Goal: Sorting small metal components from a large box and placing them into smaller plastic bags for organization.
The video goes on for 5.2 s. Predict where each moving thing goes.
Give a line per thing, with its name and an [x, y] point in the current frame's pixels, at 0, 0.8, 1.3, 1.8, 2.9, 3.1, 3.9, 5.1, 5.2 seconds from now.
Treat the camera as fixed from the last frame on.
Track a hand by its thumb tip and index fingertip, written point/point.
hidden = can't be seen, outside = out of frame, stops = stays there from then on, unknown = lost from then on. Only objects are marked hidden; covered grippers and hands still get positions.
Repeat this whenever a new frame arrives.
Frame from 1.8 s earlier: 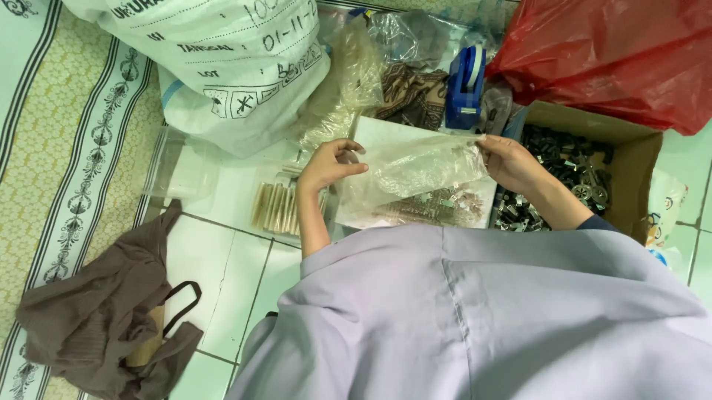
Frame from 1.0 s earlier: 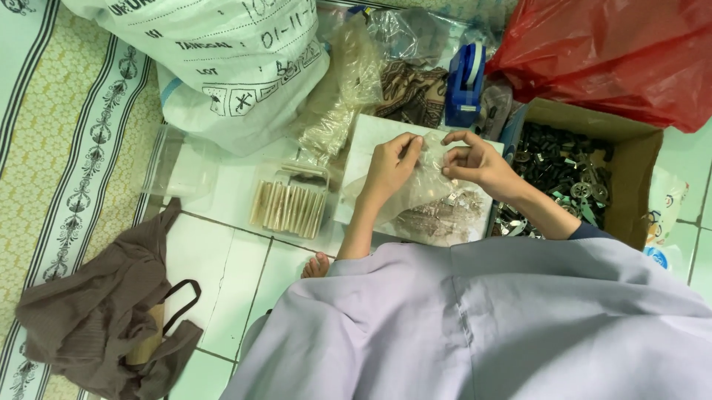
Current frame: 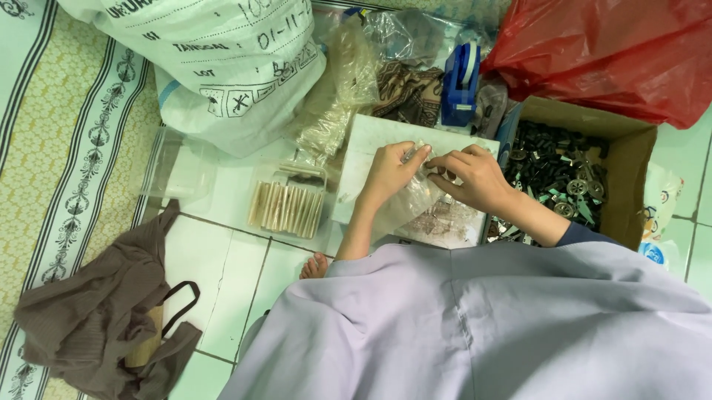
clear plastic bag: [412, 194] [421, 150] [398, 139] [389, 135] [397, 139] [396, 135] [418, 126] [402, 160] [402, 160]
left hand: [427, 147]/[408, 171] [432, 151]/[412, 129] [443, 146]/[440, 164] [427, 164]/[410, 176] [422, 154]/[400, 173] [422, 155]/[401, 169] [395, 148]/[394, 138] [393, 151]/[390, 148] [391, 151]/[388, 148]
right hand: [434, 171]/[432, 164] [453, 148]/[452, 148] [450, 150]/[455, 151] [441, 165]/[440, 159] [431, 164]/[436, 143] [432, 162]/[432, 155] [447, 145]/[451, 141] [409, 196]/[400, 188] [412, 198]/[402, 188]

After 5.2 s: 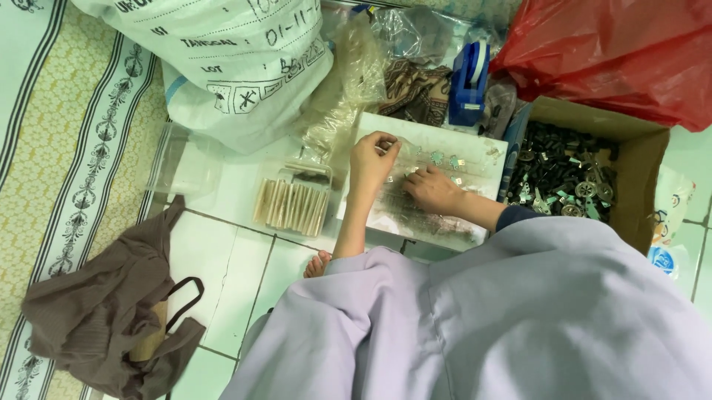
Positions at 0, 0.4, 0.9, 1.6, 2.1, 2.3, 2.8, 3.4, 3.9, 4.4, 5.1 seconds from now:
clear plastic bag: [409, 156] [405, 157] [405, 157] [406, 159] [349, 127] [332, 131] [400, 146] [408, 149] [360, 127] [408, 152] [408, 163]
small metal clip: hidden hidden [407, 174] [403, 145] hidden hidden hidden hidden hidden hidden hidden
small metal clip: [412, 169] [412, 169] [412, 169] [412, 169] hidden hidden hidden [405, 129] hidden hidden hidden
small metal clip: [433, 173] [433, 173] [433, 173] [433, 173] [433, 173] [433, 173] [433, 173] [433, 173] hidden hidden [414, 138]
left hand: [398, 146]/[395, 144] [395, 146]/[392, 143] [393, 147]/[392, 145] [401, 136]/[401, 134] [331, 117]/[328, 110] [316, 121]/[313, 113] [392, 135]/[388, 129] [402, 136]/[399, 129] [345, 121]/[341, 113] [407, 145]/[406, 137] [404, 139]/[407, 135]
right hand: [418, 194]/[407, 185] [406, 192]/[403, 182] [409, 184]/[411, 178] [405, 148]/[407, 144] [394, 177]/[389, 164] [388, 191]/[381, 184] [419, 175]/[418, 170] [410, 134]/[409, 128] [412, 152]/[408, 139] [413, 184]/[408, 181] [422, 141]/[416, 143]

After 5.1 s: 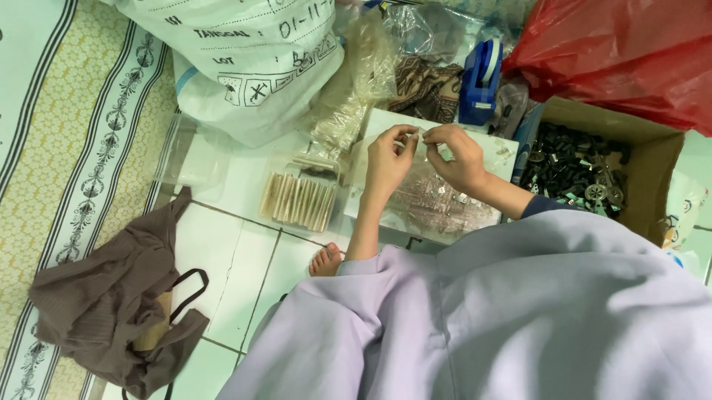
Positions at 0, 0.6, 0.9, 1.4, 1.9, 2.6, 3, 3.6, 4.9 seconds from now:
clear plastic bag: [416, 161] [401, 159] [396, 154] [414, 150] [386, 138] [437, 165] [436, 158] [399, 132] [416, 138]
small metal clip: hidden hidden hidden hidden [415, 154] [461, 152] hidden hidden hidden
left hand: [413, 137]/[416, 133] [391, 128]/[398, 122] [384, 132]/[386, 124] [398, 133]/[402, 120] [358, 119]/[358, 110] [439, 145]/[441, 139] [428, 142]/[429, 135] [381, 123]/[381, 116] [396, 127]/[396, 120]
right hand: [431, 139]/[425, 141] [417, 155]/[413, 138] [414, 155]/[412, 156] [432, 151]/[429, 130] [422, 158]/[417, 149] [463, 153]/[464, 147] [448, 158]/[451, 141] [435, 178]/[431, 174] [450, 133]/[448, 119]

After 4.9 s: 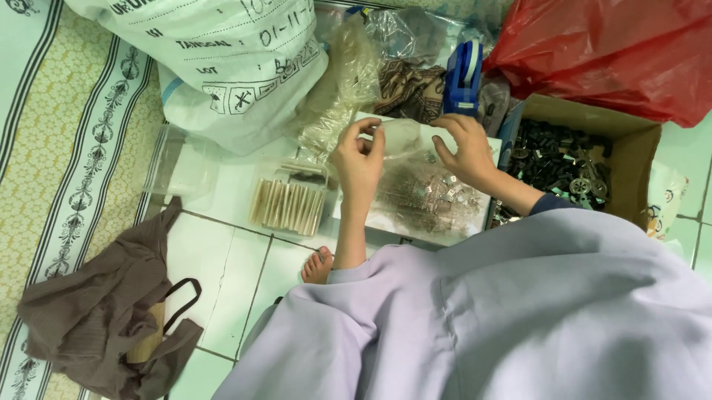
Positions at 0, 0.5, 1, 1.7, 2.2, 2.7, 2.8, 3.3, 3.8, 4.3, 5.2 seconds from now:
clear plastic bag: [399, 141] [402, 139] [422, 153] [422, 156] [394, 132] [421, 148] [428, 153] [427, 156] [421, 160] [393, 133] [444, 158]
small metal clip: hidden hidden [441, 121] [436, 144] hidden hidden hidden hidden hidden hidden hidden
small metal clip: hidden hidden hidden [428, 187] [428, 187] [445, 163] [448, 158] [463, 134] [424, 150] hidden hidden
small metal clip: [452, 161] [452, 161] [452, 161] [452, 161] [452, 161] [452, 161] [452, 161] [452, 161] [451, 160] [450, 160] [487, 122]
left hand: [380, 131]/[379, 125] [382, 133]/[382, 125] [409, 144]/[410, 138] [410, 143]/[409, 137] [372, 128]/[370, 121] [407, 138]/[405, 130] [414, 145]/[414, 141] [413, 148]/[412, 143] [413, 147]/[412, 143] [375, 130]/[372, 125] [431, 153]/[432, 146]
right hand: [435, 135]/[432, 121] [427, 164]/[424, 160] [442, 125]/[445, 112] [436, 144]/[440, 138] [445, 138]/[444, 127] [430, 200]/[422, 196] [430, 199]/[425, 196] [460, 140]/[462, 127] [433, 156]/[430, 137] [451, 164]/[458, 149] [488, 120]/[492, 116]

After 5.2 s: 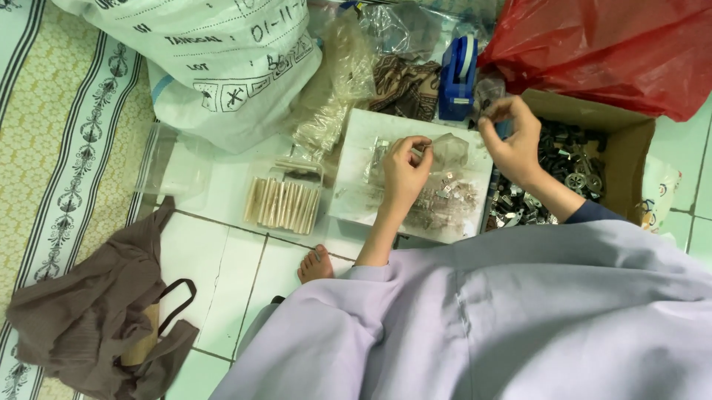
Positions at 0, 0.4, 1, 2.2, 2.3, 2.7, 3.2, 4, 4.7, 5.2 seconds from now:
clear plastic bag: [439, 156] [429, 152] [409, 138] [433, 163] [433, 159] [394, 132] [432, 157] [435, 162] [425, 154] [433, 156]
small metal clip: [483, 119] [445, 139] hidden hidden hidden hidden hidden hidden hidden hidden
small metal clip: [447, 177] [447, 177] [446, 175] [448, 142] hidden hidden hidden hidden hidden hidden
small metal clip: [446, 191] [446, 191] [446, 191] [446, 191] [446, 191] hidden hidden [446, 185] [435, 151] [440, 136]
left hand: [427, 150]/[428, 143] [420, 144]/[421, 138] [393, 130]/[389, 123] [423, 151]/[424, 148] [417, 145]/[417, 140] [373, 127]/[371, 120] [419, 146]/[417, 141] [421, 150]/[422, 144] [414, 142]/[413, 138] [425, 138]/[423, 131]
right hand: [484, 117]/[488, 113] [449, 144]/[454, 130] [448, 186]/[448, 171] [454, 143]/[445, 140] [461, 133]/[454, 127] [441, 197]/[443, 179] [445, 199]/[437, 188] [454, 200]/[446, 184] [438, 154]/[440, 146] [442, 136]/[445, 131]

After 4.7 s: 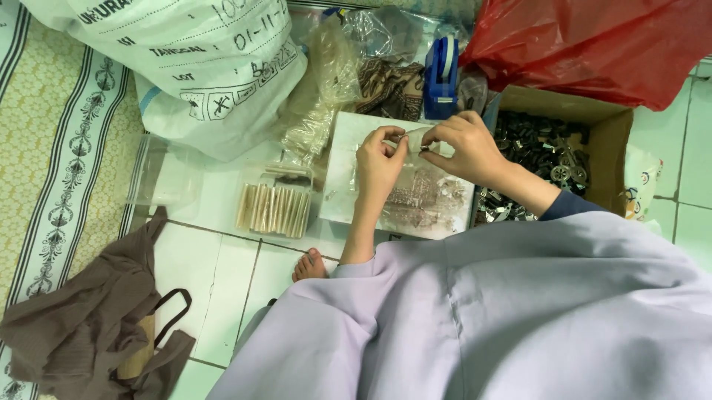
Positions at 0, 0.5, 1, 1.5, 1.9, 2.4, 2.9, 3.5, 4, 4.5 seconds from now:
clear plastic bag: [414, 152] [421, 154] [388, 136] [417, 148] [419, 151] [421, 174] [417, 155] [422, 161] [433, 157] [430, 162]
small metal clip: [423, 148] [426, 133] hidden hidden hidden hidden hidden hidden hidden hidden
small metal clip: hidden [442, 181] [444, 179] [455, 135] hidden hidden hidden hidden hidden hidden
left hand: [403, 141]/[401, 136] [412, 136]/[410, 129] [369, 124]/[366, 118] [403, 136]/[404, 132] [408, 139]/[407, 133] [417, 143]/[415, 125] [408, 134]/[413, 131] [411, 142]/[403, 129] [416, 161]/[408, 156] [402, 151]/[403, 149]
right hand: [427, 151]/[428, 143] [429, 134]/[432, 129] [452, 188]/[446, 176] [458, 139]/[459, 133] [440, 140]/[436, 126] [434, 168]/[428, 163] [439, 159]/[429, 155] [447, 138]/[444, 164] [457, 136]/[456, 153] [455, 144]/[449, 155]

